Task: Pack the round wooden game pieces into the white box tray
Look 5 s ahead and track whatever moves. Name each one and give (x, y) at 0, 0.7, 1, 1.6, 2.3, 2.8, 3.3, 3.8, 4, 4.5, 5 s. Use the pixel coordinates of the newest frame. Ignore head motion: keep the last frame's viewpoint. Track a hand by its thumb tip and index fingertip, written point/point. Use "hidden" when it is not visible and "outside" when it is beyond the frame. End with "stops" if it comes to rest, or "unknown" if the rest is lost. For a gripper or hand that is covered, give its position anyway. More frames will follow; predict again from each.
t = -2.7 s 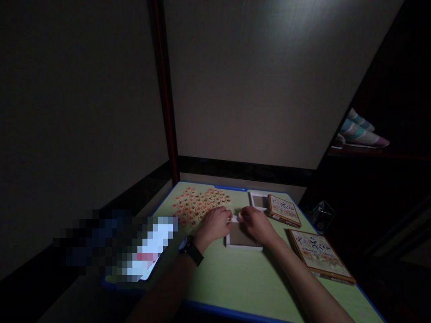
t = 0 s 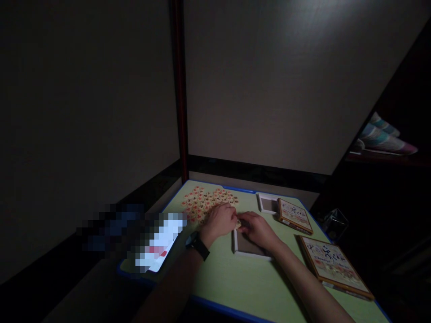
left hand: (233, 216)/(235, 219) (215, 205)/(220, 201) (214, 207)/(219, 205) (221, 212)/(226, 213) (239, 218)/(240, 219) (247, 222)/(245, 222) (239, 213)/(238, 216) (239, 211)/(239, 214) (239, 210)/(238, 214) (237, 207)/(237, 211) (237, 207)/(237, 210)
right hand: (242, 229)/(234, 219) (244, 230)/(236, 219) (243, 231)/(234, 220) (244, 229)/(234, 221) (251, 215)/(245, 214) (243, 198)/(239, 197) (224, 192)/(220, 194) (213, 194)/(209, 197) (213, 194)/(211, 198) (206, 191)/(203, 192) (202, 193)/(200, 196)

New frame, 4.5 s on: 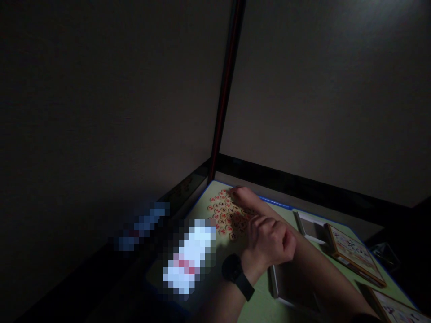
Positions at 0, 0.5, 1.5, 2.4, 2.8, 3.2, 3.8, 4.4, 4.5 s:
round wooden game piece: hidden hidden (295, 238) (292, 238) (291, 247) (283, 260) (279, 256) (287, 263) (287, 263)
left hand: (285, 231)/(282, 235) (285, 231)/(283, 235) (296, 232)/(288, 241) (300, 241)/(289, 232) (286, 244)/(286, 233) (274, 259)/(280, 250) (274, 258)/(276, 251) stops
right hand: (234, 196)/(230, 197) (229, 198)/(226, 201) (296, 244)/(292, 235) (299, 244)/(295, 238) (290, 252)/(289, 248) (285, 267)/(285, 265) (284, 261)/(286, 262) (300, 257)/(293, 252) (303, 257)/(293, 251)

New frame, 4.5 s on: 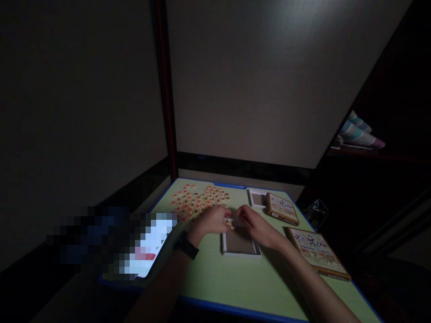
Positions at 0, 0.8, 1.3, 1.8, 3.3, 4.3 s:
left hand: (229, 226)/(231, 222) (240, 218)/(235, 215) (227, 219)/(230, 213) (225, 228)/(229, 221) stops
right hand: (243, 219)/(237, 217) (233, 221)/(231, 209) (234, 227)/(231, 220) (232, 232)/(227, 219) (239, 228)/(236, 223) (240, 229)/(238, 222)

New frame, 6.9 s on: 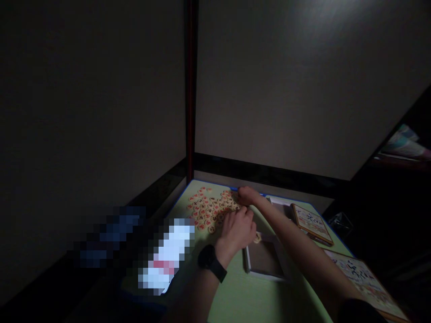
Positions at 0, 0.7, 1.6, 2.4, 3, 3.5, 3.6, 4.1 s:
round wooden game piece: hidden (257, 215) (269, 219) (264, 226) (248, 243) (251, 242) (250, 241) (247, 242)
left hand: (250, 222)/(250, 220) (262, 209)/(259, 215) (267, 220)/(261, 212) (266, 219)/(258, 215) (247, 219)/(243, 228) stops
right hand: (238, 200)/(238, 198) (258, 218)/(256, 213) (269, 223)/(267, 218) (266, 232)/(262, 227) (253, 250)/(246, 244) (254, 248)/(249, 240) (251, 249)/(248, 239) (246, 249)/(244, 238)

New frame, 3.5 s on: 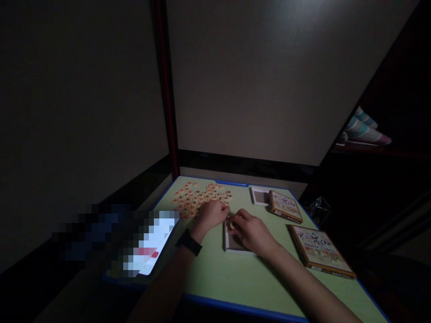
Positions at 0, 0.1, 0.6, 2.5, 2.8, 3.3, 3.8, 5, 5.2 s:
right hand: (233, 230)/(229, 224) (230, 231)/(229, 224) (226, 232)/(226, 224) (240, 226)/(233, 217) (240, 225)/(234, 218) (241, 227)/(234, 219) (242, 228)/(234, 218) (243, 222)/(238, 214) (248, 211)/(243, 209)

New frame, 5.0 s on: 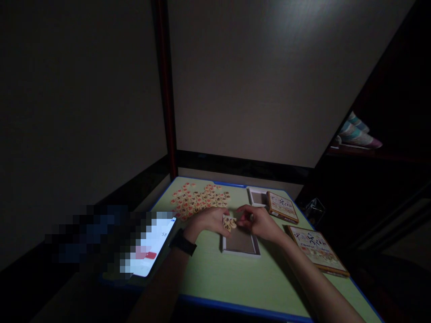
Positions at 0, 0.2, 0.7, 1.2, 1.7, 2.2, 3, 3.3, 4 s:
round wooden game piece: hidden hidden hidden hidden hidden hidden (227, 194) (229, 204) (239, 236)
left hand: (228, 237)/(229, 218) (232, 227)/(228, 212) (209, 201)/(209, 198) (210, 201)/(211, 198) (208, 202)/(210, 200) (208, 203)/(210, 202) (208, 202)/(210, 203) (214, 200)/(214, 202) (222, 205)/(220, 207)
right hand: (241, 223)/(236, 215) (246, 212)/(242, 209) (239, 201)/(232, 199) (231, 197)/(226, 193) (229, 192)/(224, 195) (227, 194)/(222, 194) (230, 199)/(227, 201) (233, 196)/(230, 197) (246, 238)/(241, 236)

